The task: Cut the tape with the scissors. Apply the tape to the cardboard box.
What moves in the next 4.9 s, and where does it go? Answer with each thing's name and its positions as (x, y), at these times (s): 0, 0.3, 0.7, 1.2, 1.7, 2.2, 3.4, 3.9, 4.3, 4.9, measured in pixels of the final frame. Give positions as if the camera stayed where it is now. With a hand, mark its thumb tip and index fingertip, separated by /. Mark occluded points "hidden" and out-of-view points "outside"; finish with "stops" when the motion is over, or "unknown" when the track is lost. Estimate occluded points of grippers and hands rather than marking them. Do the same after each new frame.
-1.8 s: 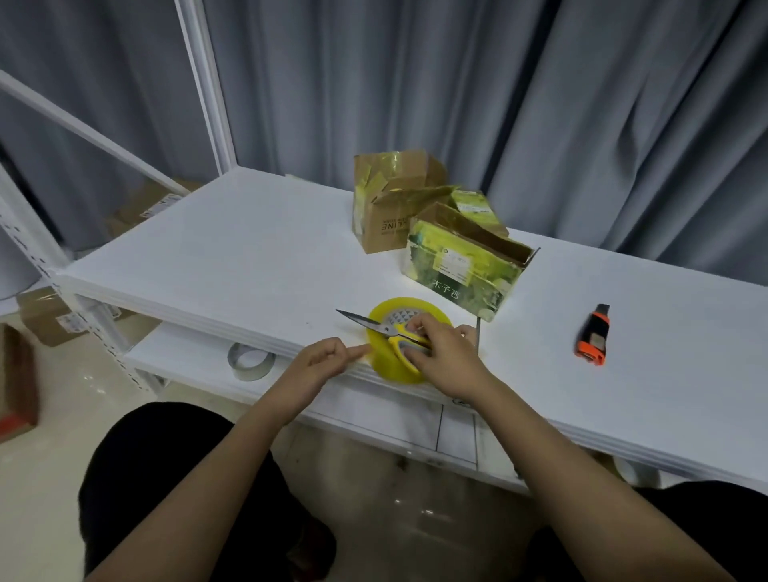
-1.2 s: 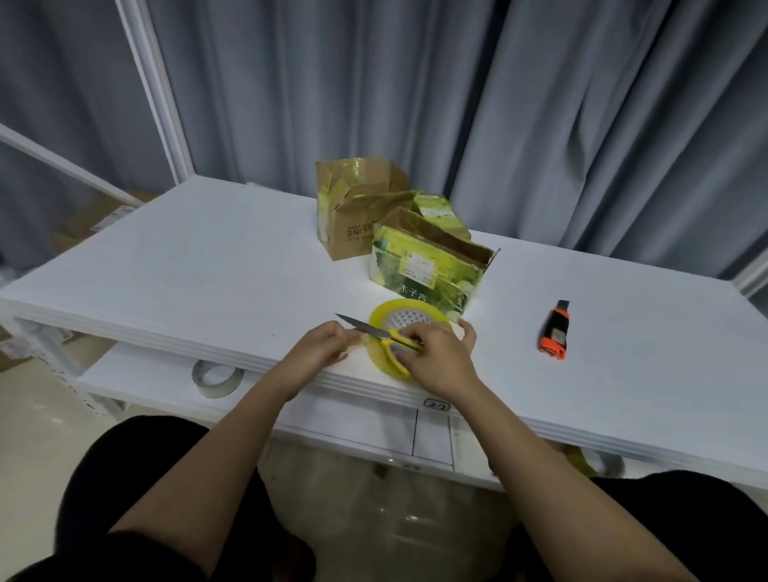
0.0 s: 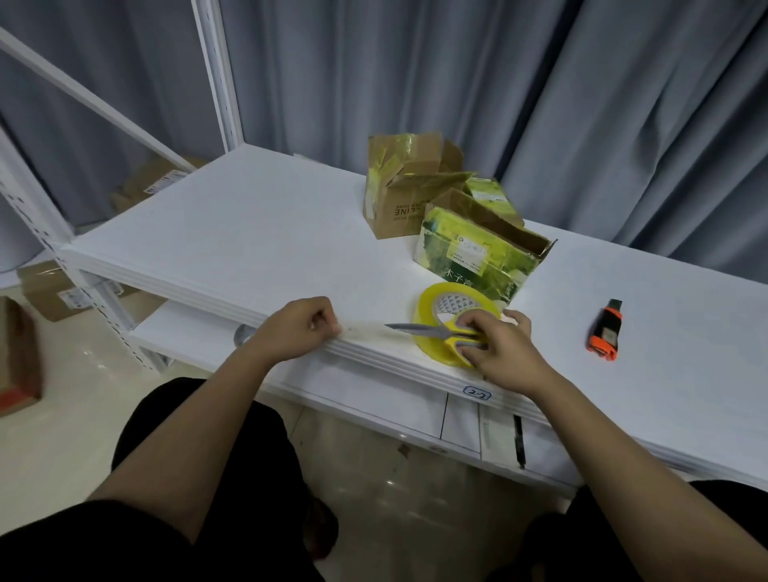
yellow-handled scissors: (446, 334) (451, 310) (442, 309) (454, 312) (462, 317) (448, 314) (445, 319) (453, 303) (556, 357) (552, 357)
clear tape strip: hidden hidden hidden hidden hidden hidden (350, 304) (364, 293) (421, 294) (513, 292)
left hand: (337, 325)/(328, 329) (336, 327)/(328, 331) (343, 316)/(341, 314) (341, 331)/(339, 333) (353, 324)/(361, 319) (350, 306)/(364, 304) (314, 294)/(334, 288) (332, 293)/(345, 280) (405, 299)/(416, 287) (503, 289)/(515, 276)
right hand: (459, 342)/(459, 328) (461, 319)/(465, 303) (460, 303)/(460, 294) (466, 315)/(469, 296) (461, 327)/(464, 289) (451, 323)/(451, 292) (459, 312)/(458, 301) (454, 313)/(472, 291) (556, 362)/(578, 372) (521, 313)/(530, 303)

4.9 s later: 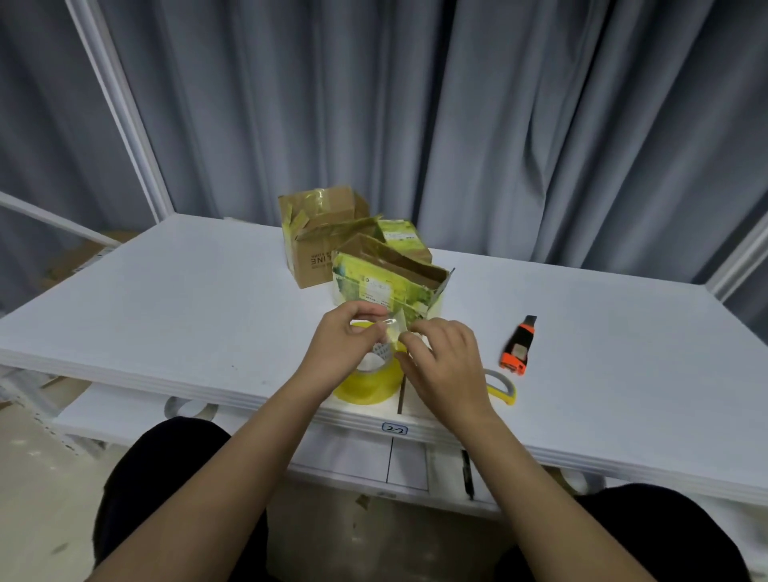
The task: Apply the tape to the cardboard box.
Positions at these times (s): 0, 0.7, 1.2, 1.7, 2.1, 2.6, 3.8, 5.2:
open green printed cardboard box: (389, 281) (392, 285) (371, 287) (374, 280) stops
clear tape strip: (394, 325) (415, 285) (415, 276) (413, 276) (410, 267) (421, 275) (423, 281) (413, 284)
left hand: (384, 324)/(390, 310) (380, 273)/(392, 254) (409, 271)/(405, 264) (415, 281)/(409, 268) (405, 244)/(397, 251) (416, 287)/(411, 266) (413, 268)/(406, 275) (412, 271)/(411, 270)
right hand: (408, 343)/(409, 333) (435, 285)/(440, 281) (417, 276)/(432, 250) (406, 284)/(425, 250) (409, 282)/(428, 247) (430, 267)/(437, 256) (432, 276)/(437, 263) (420, 275)/(424, 261)

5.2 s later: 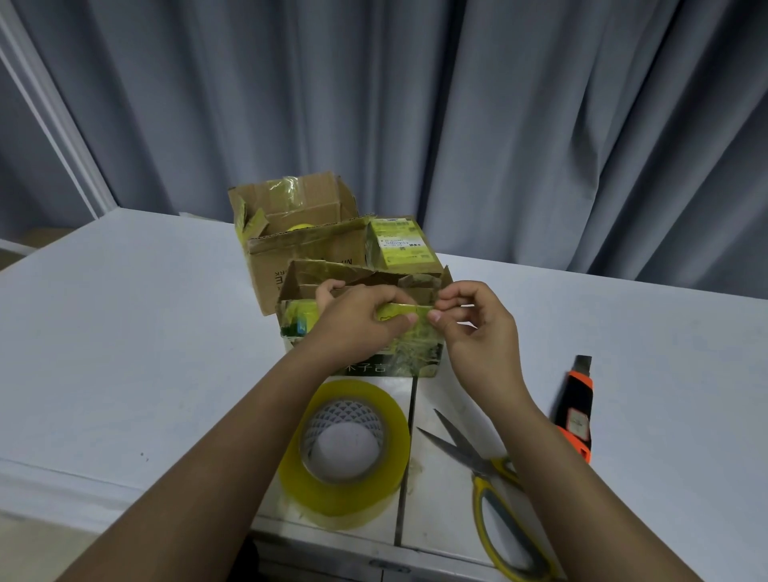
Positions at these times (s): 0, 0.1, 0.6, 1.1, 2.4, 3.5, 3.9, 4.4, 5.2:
clear tape strip: (420, 328) (421, 328) (422, 324) (436, 322) (425, 328) (427, 307) hidden hidden hidden
left hand: (418, 307)/(417, 304) (419, 305)/(416, 305) (425, 301)/(414, 312) (419, 295)/(411, 308) (416, 291)/(412, 311) (409, 325)/(411, 301) (415, 314)/(403, 298) (413, 318)/(413, 318) (417, 315)/(419, 319)
right hand: (430, 313)/(438, 295) (430, 313)/(441, 296) (431, 309)/(439, 293) (461, 318)/(462, 304) (429, 365)/(404, 371) (432, 318)/(438, 315) (430, 321)/(444, 322) (410, 330)/(410, 316) (418, 323)/(412, 325)

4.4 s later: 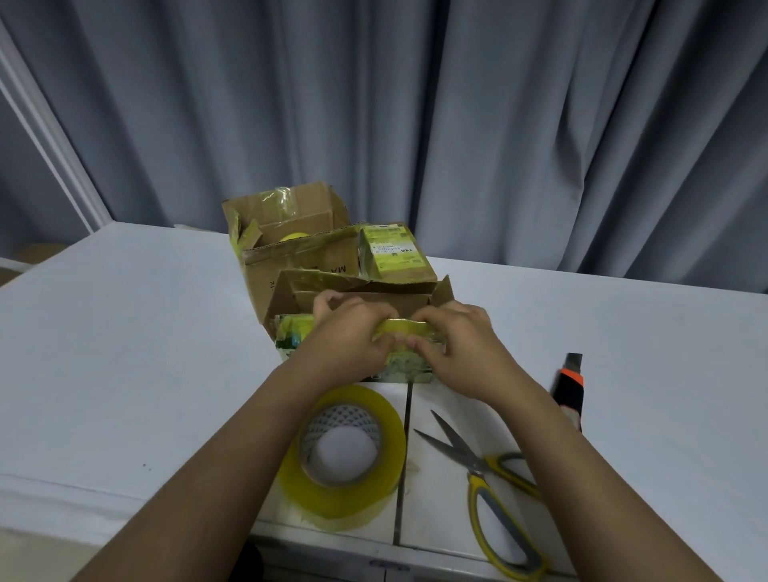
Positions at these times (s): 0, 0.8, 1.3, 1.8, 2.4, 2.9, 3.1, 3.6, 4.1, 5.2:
open green printed cardboard box: (361, 328) (365, 325) (364, 324) (371, 314) (431, 309) (397, 311) (395, 316) (381, 312) (366, 325) (357, 328)
left hand: (405, 323)/(405, 323) (408, 320)/(410, 323) (415, 336)/(416, 312) (432, 309)/(427, 297) (396, 293)/(409, 267) (390, 293)/(401, 281) (369, 297)/(375, 291) (310, 254)/(326, 236) (361, 323)/(375, 305) (401, 312)/(403, 320)
right hand: (402, 334)/(402, 321) (409, 328)/(404, 330) (436, 333)/(423, 306) (479, 327)/(473, 252) (482, 305)/(479, 269) (426, 306)/(433, 262) (448, 324)/(448, 245) (406, 320)/(386, 302) (400, 342)/(406, 326) (417, 330)/(415, 303)

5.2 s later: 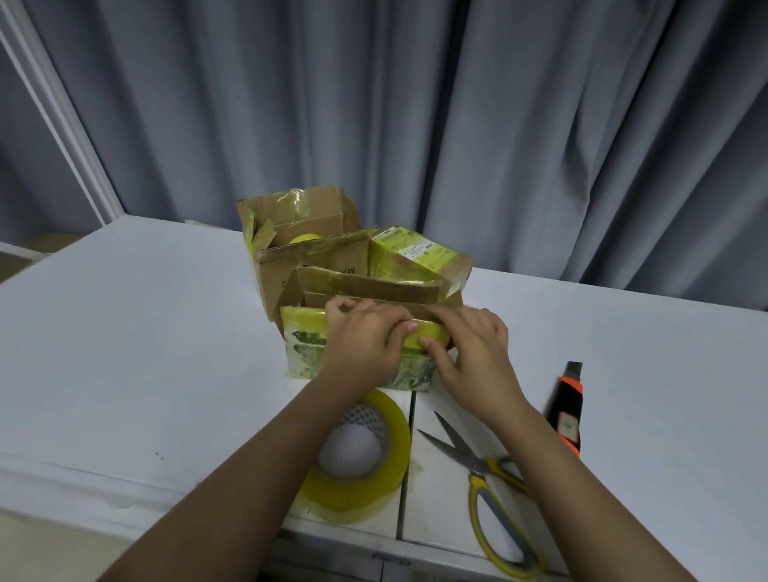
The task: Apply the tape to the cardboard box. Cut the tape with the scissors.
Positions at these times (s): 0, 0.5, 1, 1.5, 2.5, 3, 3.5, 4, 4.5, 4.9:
yellow packing tape roll: (353, 454) (353, 454) (347, 453) (341, 454) (347, 451) (384, 454) (381, 455) (369, 479) stops
left hand: (411, 316)/(412, 324) (343, 377)/(351, 338) (302, 521)/(288, 500) (266, 506)/(265, 519) (274, 512)/(276, 530) (235, 478)/(231, 500) (236, 490)/(231, 515) outside outside outside
right hand: (425, 334)/(424, 308) (408, 469)/(384, 434) (337, 528)/(342, 459) (322, 525)/(324, 464) (323, 519)/(335, 461) (397, 507)/(387, 463) (344, 523)/(356, 455) (398, 537)/(367, 502) (503, 505)/(508, 471) (483, 500)/(508, 513)

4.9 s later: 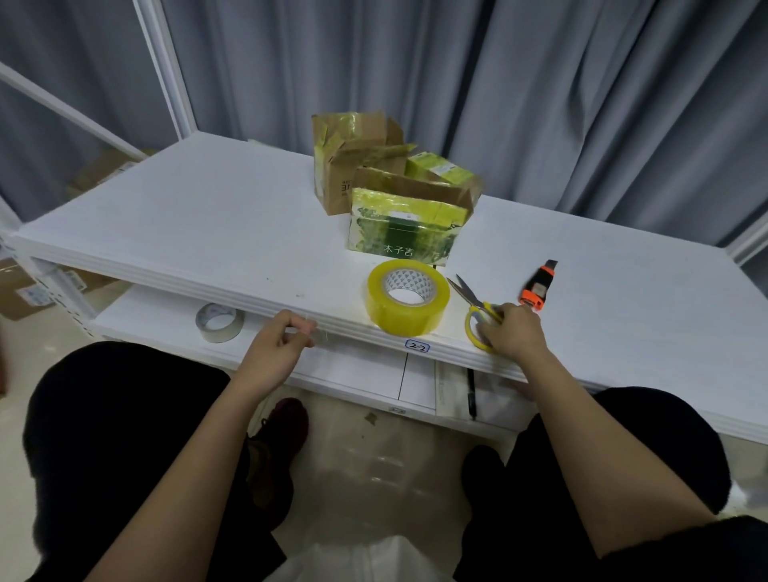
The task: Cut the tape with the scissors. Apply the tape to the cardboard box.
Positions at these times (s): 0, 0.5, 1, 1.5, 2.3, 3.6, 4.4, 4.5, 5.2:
yellow packing tape roll: (408, 296) (408, 296) (408, 296) (413, 273) (432, 259) (409, 272) (391, 282) stops
yellow-handled scissors: (480, 311) (473, 289) (410, 287) (459, 251) (517, 208) (422, 216) (483, 255) (502, 270) hidden
clear tape strip: hidden hidden hidden hidden hidden hidden (370, 189) (396, 186) (456, 223)
left hand: (311, 325)/(311, 332) (318, 331)/(319, 339) (317, 301)/(318, 310) (368, 188)/(369, 198) (446, 126)/(445, 134) (340, 166)/(346, 172) (357, 161)/(359, 168) (390, 161)/(391, 170) (455, 198)/(459, 203)
right hand: (477, 316)/(492, 329) (468, 304)/(479, 290) (412, 301)/(426, 282) (450, 263)/(459, 262) (495, 241)/(512, 225) (418, 239)/(433, 223) (476, 269)/(501, 269) (495, 282)/(519, 289) (455, 235)/(467, 217)

